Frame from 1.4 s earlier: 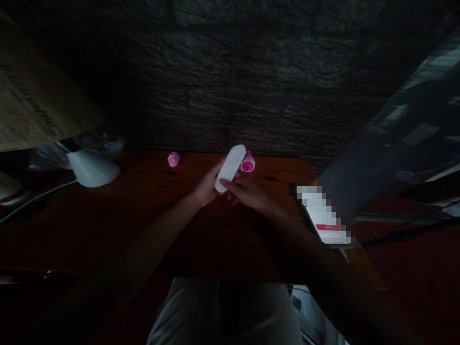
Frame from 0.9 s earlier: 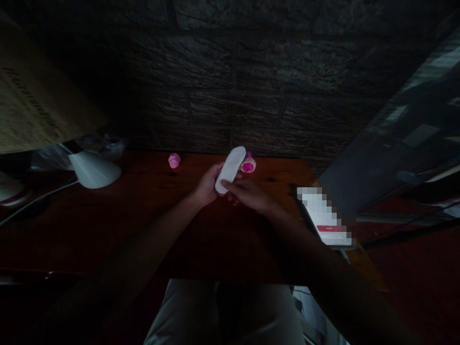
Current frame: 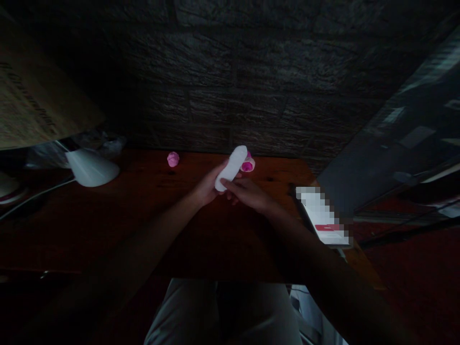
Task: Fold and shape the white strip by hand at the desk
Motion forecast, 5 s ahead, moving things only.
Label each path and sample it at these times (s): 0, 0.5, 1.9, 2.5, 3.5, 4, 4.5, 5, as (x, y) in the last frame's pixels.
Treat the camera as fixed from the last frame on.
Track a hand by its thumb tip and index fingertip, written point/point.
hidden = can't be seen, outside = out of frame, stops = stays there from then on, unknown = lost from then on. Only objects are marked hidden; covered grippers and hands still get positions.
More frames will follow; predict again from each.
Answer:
left hand: (227, 161)/(241, 169) (225, 160)/(241, 167) (229, 163)/(240, 178) (230, 163)/(241, 177) (232, 165)/(242, 178) (232, 165)/(244, 177) (232, 165)/(241, 179) (232, 166)/(241, 179)

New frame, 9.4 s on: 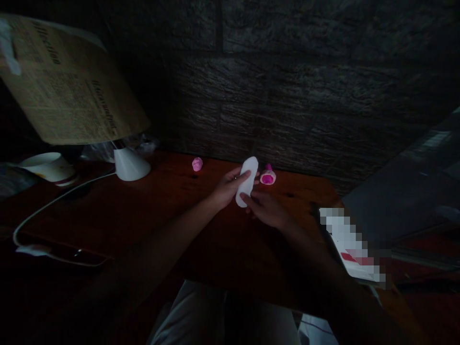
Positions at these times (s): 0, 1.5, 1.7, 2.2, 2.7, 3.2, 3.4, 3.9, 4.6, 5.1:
left hand: (251, 174)/(253, 170) (253, 174)/(260, 181) (254, 176)/(261, 184) (251, 173)/(259, 180) (254, 175)/(262, 185) (254, 175)/(259, 187) (254, 176)/(259, 188) (257, 178)/(262, 187) (258, 183)/(259, 189) (255, 177)/(257, 183)
right hand: (239, 197)/(241, 208) (245, 188)/(241, 194) (245, 189)/(243, 199) (242, 192)/(243, 199) (240, 197)/(242, 203) (242, 192)/(241, 199) (242, 193)/(241, 199) (240, 196)/(240, 204) (242, 192)/(241, 202) (242, 191)/(238, 202)

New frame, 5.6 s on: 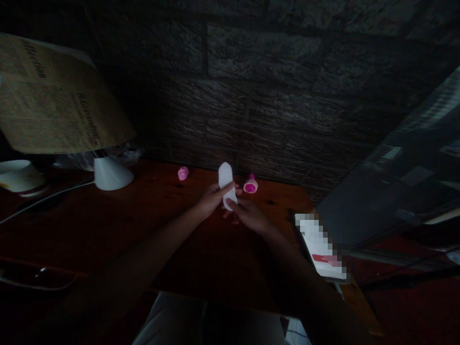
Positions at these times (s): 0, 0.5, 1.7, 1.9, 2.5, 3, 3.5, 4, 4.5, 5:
white oblong strip: (228, 186) (229, 189) (228, 193) (227, 193) (228, 194) (227, 195) stops
left hand: (235, 183)/(238, 186) (234, 183)/(240, 189) (229, 176)/(241, 183) (227, 176)/(239, 182) (226, 175)/(238, 181) (223, 173)/(236, 180) stops
right hand: (225, 200)/(223, 210) (225, 200)/(223, 211) (221, 207)/(222, 216) (221, 207)/(222, 215) (222, 207)/(223, 216) (222, 208)/(223, 216) (221, 208)/(223, 218) (221, 209)/(223, 218) (220, 211)/(223, 220) (218, 213)/(223, 221)

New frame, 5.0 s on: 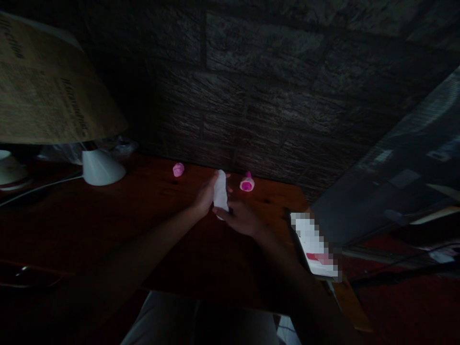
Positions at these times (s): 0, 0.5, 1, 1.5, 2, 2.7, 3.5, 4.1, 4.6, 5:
white oblong strip: (221, 194) (221, 195) (222, 197) (223, 199) stops
left hand: (218, 168)/(230, 175) (219, 168)/(234, 178) (223, 170)/(237, 183) (230, 175)/(238, 188) (231, 177)/(239, 190) (231, 178)/(239, 190) (234, 181)/(240, 193) stops

